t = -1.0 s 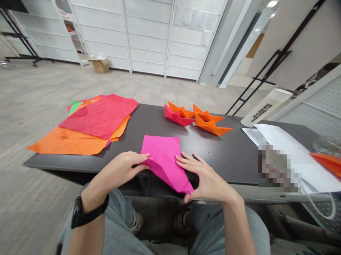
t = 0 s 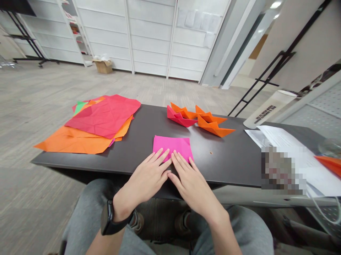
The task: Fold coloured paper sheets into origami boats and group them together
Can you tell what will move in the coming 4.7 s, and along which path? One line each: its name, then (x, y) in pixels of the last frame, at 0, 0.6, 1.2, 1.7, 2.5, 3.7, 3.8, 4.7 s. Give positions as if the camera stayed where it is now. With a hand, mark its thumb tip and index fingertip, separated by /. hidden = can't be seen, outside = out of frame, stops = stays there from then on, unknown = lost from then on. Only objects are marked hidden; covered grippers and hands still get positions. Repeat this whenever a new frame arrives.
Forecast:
magenta paper sheet: (172, 148) (172, 149) (173, 152) (173, 150) (173, 150) (168, 153) (169, 155) (162, 146)
left hand: (168, 172)/(174, 160) (148, 172)/(157, 160) (152, 168)/(156, 162) (159, 158)/(158, 145) (162, 162)/(166, 166) (164, 175)/(171, 167) (163, 179)/(168, 168) (162, 164)/(168, 162)
right hand: (167, 175)/(167, 155) (183, 174)/(181, 156) (192, 172)/(186, 165) (192, 170)/(186, 164) (190, 172)/(187, 152) (175, 197)/(170, 168) (180, 186)/(169, 169) (181, 153)/(178, 152)

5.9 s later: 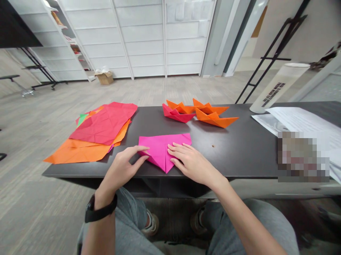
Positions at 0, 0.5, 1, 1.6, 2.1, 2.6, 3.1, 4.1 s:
left hand: (146, 155)/(149, 150) (162, 151)/(164, 141) (165, 164)/(166, 151) (167, 171)/(167, 150) stops
right hand: (172, 160)/(165, 151) (171, 160)/(165, 151) (171, 161)/(165, 150) (170, 164)/(166, 151) (170, 164)/(166, 147) (172, 162)/(165, 149) (170, 148)/(169, 135) (177, 139)/(172, 141)

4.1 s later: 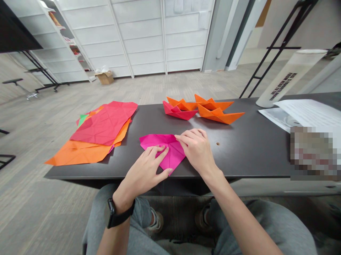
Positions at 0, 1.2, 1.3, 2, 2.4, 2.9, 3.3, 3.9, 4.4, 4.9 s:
magenta paper sheet: (168, 149) (168, 148) (169, 149) (169, 169) (166, 151) (167, 153) (167, 157) (166, 150) (165, 145) (165, 146)
left hand: (171, 169)/(170, 149) (169, 170)/(167, 150) (168, 170)/(168, 150) (147, 175)/(154, 170) (140, 154)/(134, 142) (145, 156)/(152, 158) (143, 173)/(150, 166) (140, 154)/(140, 159) (165, 165)/(173, 153) (176, 178)/(178, 156)
right hand: (179, 138)/(173, 140) (174, 160)/(169, 153) (178, 163)/(173, 151) (195, 174)/(181, 164) (194, 150)/(191, 139) (193, 154)/(180, 152) (198, 179)/(186, 156) (193, 146)/(191, 150) (190, 148)/(190, 150) (182, 179)/(175, 155)

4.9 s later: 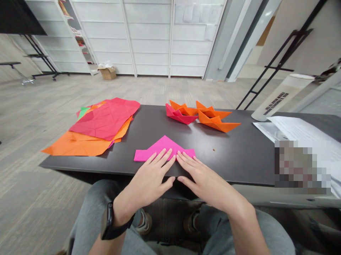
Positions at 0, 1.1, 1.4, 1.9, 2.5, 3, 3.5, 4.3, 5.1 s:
magenta paper sheet: (165, 147) (165, 147) (165, 149) (164, 151) (162, 153) (164, 153) (164, 147) stops
left hand: (172, 178)/(176, 158) (154, 152)/(153, 139) (153, 154)/(151, 149) (153, 156)/(151, 155) (154, 156)/(150, 155) (154, 156)/(151, 155) (154, 154)/(151, 153) (153, 157)/(149, 155) (152, 156)/(149, 156)
right hand: (178, 179)/(174, 156) (193, 161)/(186, 151) (192, 160)/(185, 150) (186, 156)/(186, 155) (191, 154)/(189, 142) (188, 158)/(183, 147) (189, 151)/(192, 153) (191, 153)/(189, 156) (190, 159)/(197, 162)

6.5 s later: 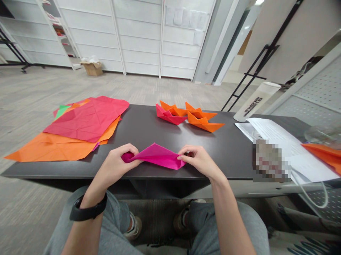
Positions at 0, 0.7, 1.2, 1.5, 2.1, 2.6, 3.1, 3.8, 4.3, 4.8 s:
magenta paper sheet: (156, 156) (155, 150) (154, 149) (154, 149) (160, 141) (162, 140) (159, 140) (160, 141) (159, 143) (159, 144)
left hand: (142, 158)/(138, 159) (144, 156)/(139, 151) (144, 157)/(140, 152) (143, 156)/(139, 151) (134, 148)/(126, 141) (135, 146)/(135, 146) (134, 145)/(128, 140) (134, 148)/(136, 150) (138, 151)/(135, 150) (140, 150)/(135, 149)
right hand: (177, 157)/(178, 159) (183, 155)/(176, 158) (181, 148)/(185, 145) (175, 155)/(175, 148) (180, 148)/(181, 149) (180, 147)/(182, 148) (179, 149)/(180, 150) (180, 148)/(181, 148) (179, 148)/(179, 153) (180, 146)/(179, 149)

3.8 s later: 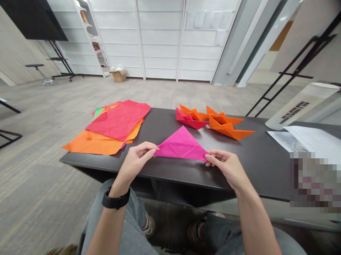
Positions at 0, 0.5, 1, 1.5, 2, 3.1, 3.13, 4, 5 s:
magenta paper sheet: (182, 145) (181, 148) (181, 148) (184, 148) (184, 148) (189, 144) (190, 144) (183, 146) (188, 156)
left hand: (157, 150)/(159, 152) (161, 154)/(158, 152) (163, 153)/(158, 151) (166, 158)/(160, 153) (165, 159)/(162, 154) (164, 162)/(161, 146) (166, 163)/(162, 147) (188, 161)/(183, 153) (174, 164)/(174, 153)
right hand: (203, 154)/(203, 155) (201, 154)/(201, 159) (203, 153)/(201, 156) (206, 153)/(199, 154) (208, 151)/(200, 151) (211, 150)/(204, 149) (211, 149)/(204, 149) (188, 172)/(180, 153) (206, 162)/(208, 143)

